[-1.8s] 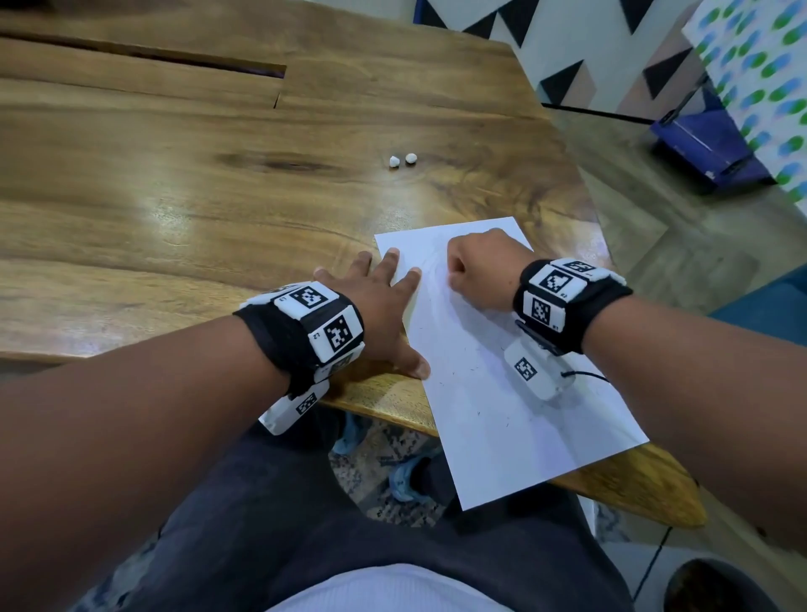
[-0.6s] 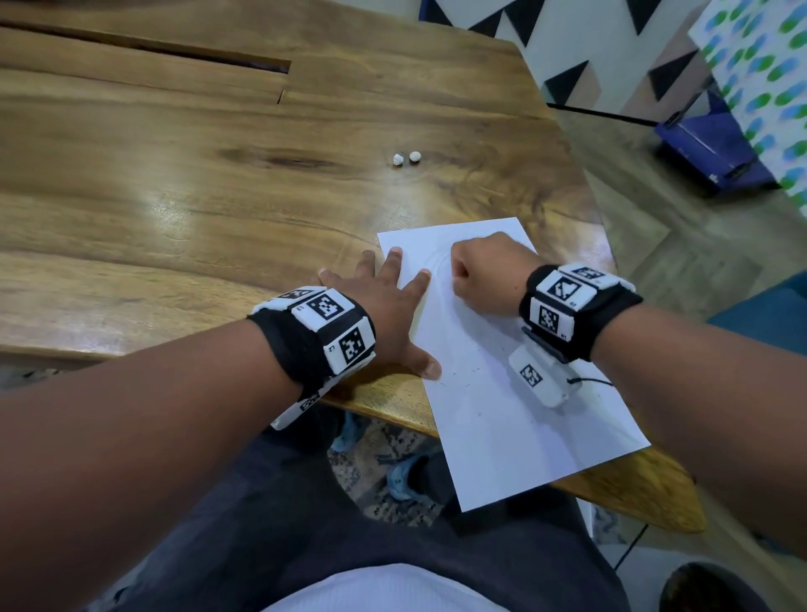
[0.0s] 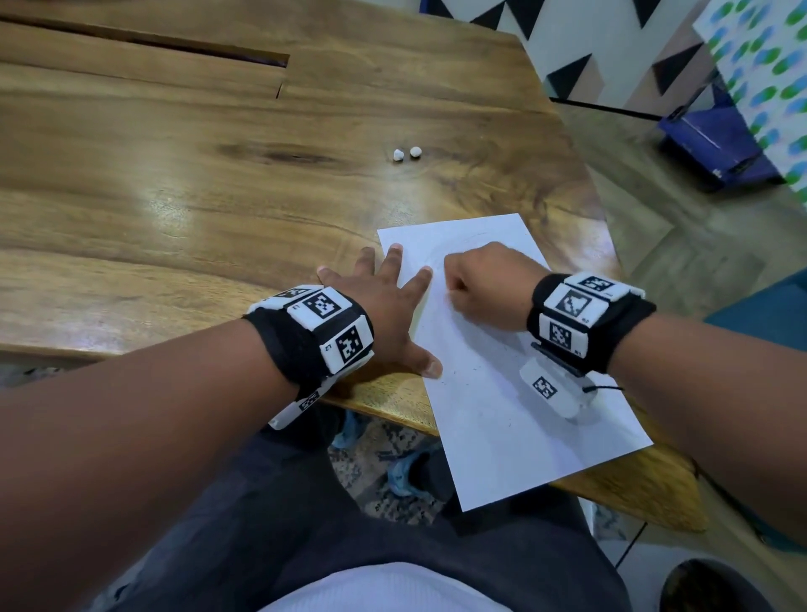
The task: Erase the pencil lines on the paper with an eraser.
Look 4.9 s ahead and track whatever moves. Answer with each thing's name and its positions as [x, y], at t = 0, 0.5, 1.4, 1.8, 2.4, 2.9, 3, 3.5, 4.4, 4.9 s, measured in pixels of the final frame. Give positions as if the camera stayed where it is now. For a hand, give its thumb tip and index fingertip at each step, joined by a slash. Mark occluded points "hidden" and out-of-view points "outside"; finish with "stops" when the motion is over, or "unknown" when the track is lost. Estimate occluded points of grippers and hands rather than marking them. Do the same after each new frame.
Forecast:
left hand: [442, 368]/[425, 263] [442, 369]/[435, 269] [444, 368]/[436, 269] [443, 369]/[437, 269] [446, 372]/[445, 274] [445, 371]/[449, 274] stops
right hand: [459, 287]/[467, 293] [462, 287]/[467, 295] [473, 281]/[477, 288] [455, 318]/[462, 322] [488, 291]/[489, 297] [492, 293]/[494, 301] [504, 283]/[506, 290] [523, 285]/[527, 293] [487, 298]/[488, 304] [497, 306]/[500, 311]

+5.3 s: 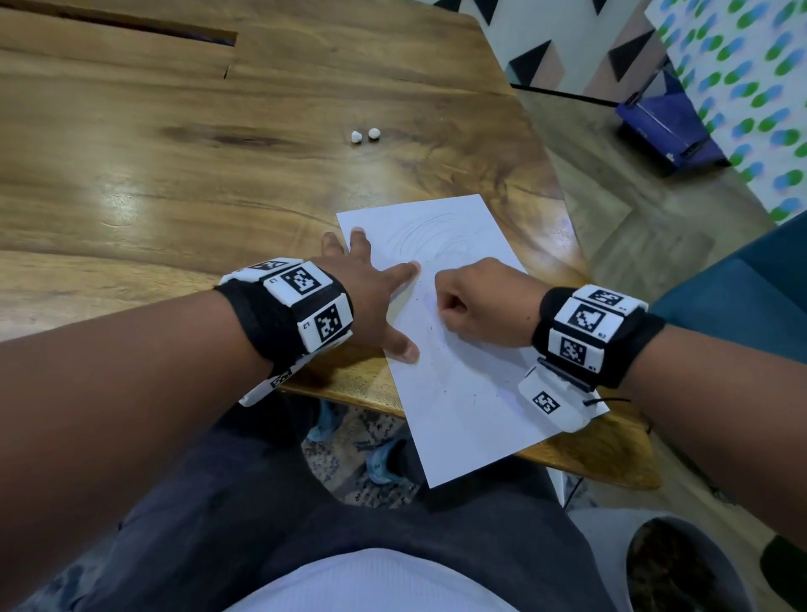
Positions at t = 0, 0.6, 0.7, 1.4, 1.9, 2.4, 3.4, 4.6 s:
white sheet of paper: [459, 329] [460, 329] [460, 329] [470, 359] [477, 362] stops
left hand: [421, 356]/[415, 257] [422, 357]/[415, 258] [422, 357]/[415, 257] [429, 368]/[419, 286] [408, 337]/[380, 266] [408, 336]/[384, 246] [407, 336]/[385, 246] [409, 336]/[392, 246]
right hand: [450, 310]/[454, 315] [467, 289]/[471, 294] [479, 270]/[481, 277] [460, 259]/[460, 265] [436, 247]/[436, 251] [409, 254]/[412, 259] [424, 237]/[428, 243] [439, 235]/[438, 241]

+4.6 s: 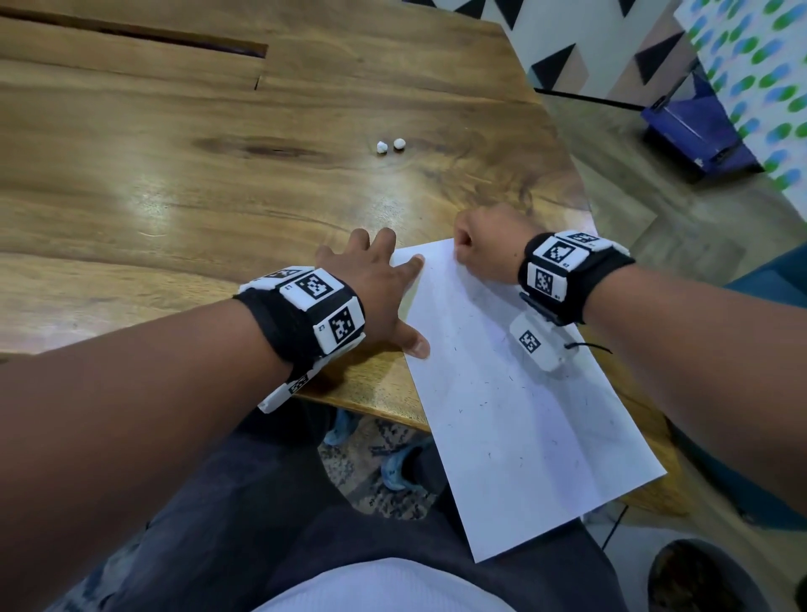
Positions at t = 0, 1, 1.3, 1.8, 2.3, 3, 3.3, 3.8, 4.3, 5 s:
white sheet of paper: [502, 380] [501, 381] [502, 381] [503, 379] [503, 375] [508, 369] [507, 367] [507, 365] [516, 356] [513, 361]
left hand: [433, 349]/[416, 257] [432, 350]/[424, 259] [430, 351]/[425, 257] [432, 352]/[435, 262] [432, 352]/[436, 259] [434, 346]/[438, 255] [434, 348]/[426, 252] [431, 352]/[431, 264] [435, 350]/[445, 258] [448, 353]/[440, 272]
right hand: [463, 247]/[463, 253] [459, 263]/[463, 267] [447, 293]/[453, 300] [459, 286]/[462, 292] [475, 254]/[475, 263] [450, 278]/[456, 284] [469, 245]/[471, 251] [483, 236]/[482, 244] [503, 227]/[500, 238] [472, 272]/[478, 277]

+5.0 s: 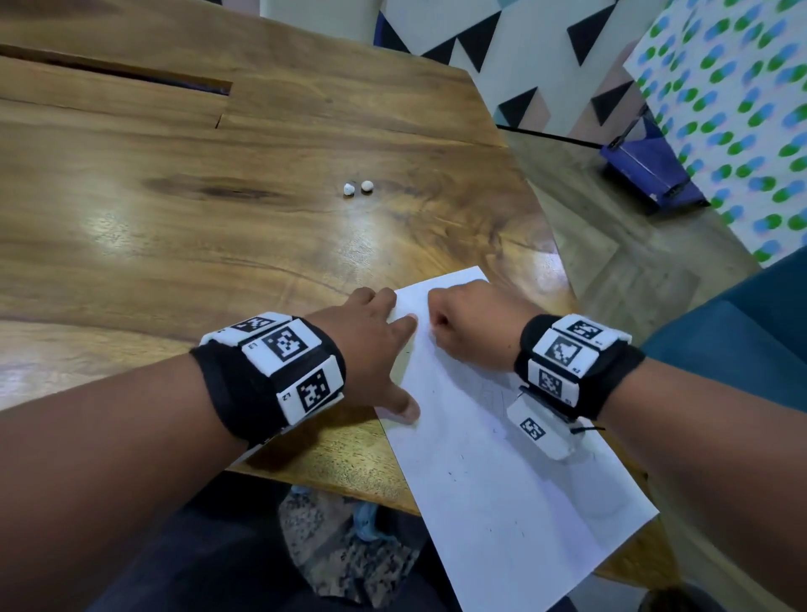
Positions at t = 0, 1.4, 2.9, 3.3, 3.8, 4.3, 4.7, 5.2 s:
left hand: [417, 414]/[409, 321] [408, 419]/[418, 313] [421, 426]/[420, 312] [422, 425]/[420, 310] [422, 426]/[420, 311] [422, 424]/[432, 314] [421, 426]/[435, 323] [422, 425]/[438, 321]
right hand: [442, 322]/[448, 327] [487, 300]/[490, 308] [442, 373]/[452, 380] [457, 352]/[465, 360] [488, 320]/[494, 326] [480, 326]/[486, 332] [482, 344]/[490, 348] [469, 358]/[475, 366]

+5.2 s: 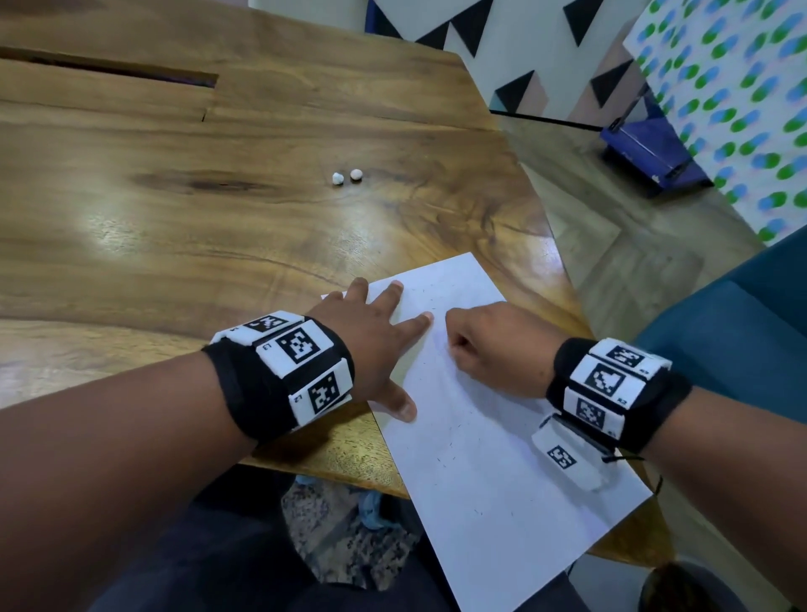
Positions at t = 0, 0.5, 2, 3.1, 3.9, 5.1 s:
left hand: [415, 411]/[429, 308] [415, 413]/[430, 309] [413, 410]/[411, 295] [413, 411]/[421, 304] [416, 413]/[433, 313] [436, 393]/[464, 299]
right hand: [461, 344]/[467, 351] [466, 323]/[469, 331] [471, 267]/[470, 281] [480, 292]/[480, 302] [497, 300]/[496, 311] [506, 309]/[510, 317]

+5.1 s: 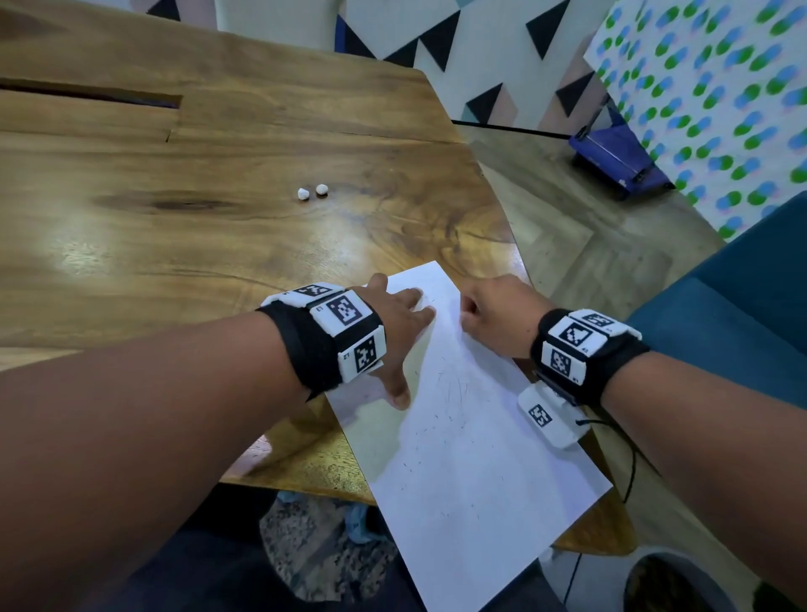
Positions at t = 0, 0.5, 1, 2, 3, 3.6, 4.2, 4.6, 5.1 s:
left hand: [403, 399]/[430, 307] [401, 403]/[439, 316] [416, 410]/[440, 312] [407, 417]/[446, 311] [405, 416]/[443, 312] [417, 414]/[446, 307] [419, 412]/[447, 304] [418, 414]/[451, 309] [419, 415]/[456, 313]
right hand: [469, 314]/[473, 322] [444, 341]/[451, 344] [431, 384]/[442, 390] [463, 327]/[466, 334] [444, 351]/[451, 354] [461, 344]/[468, 349] [466, 336]/[468, 341] [453, 357]/[460, 361] [452, 372]/[460, 377]

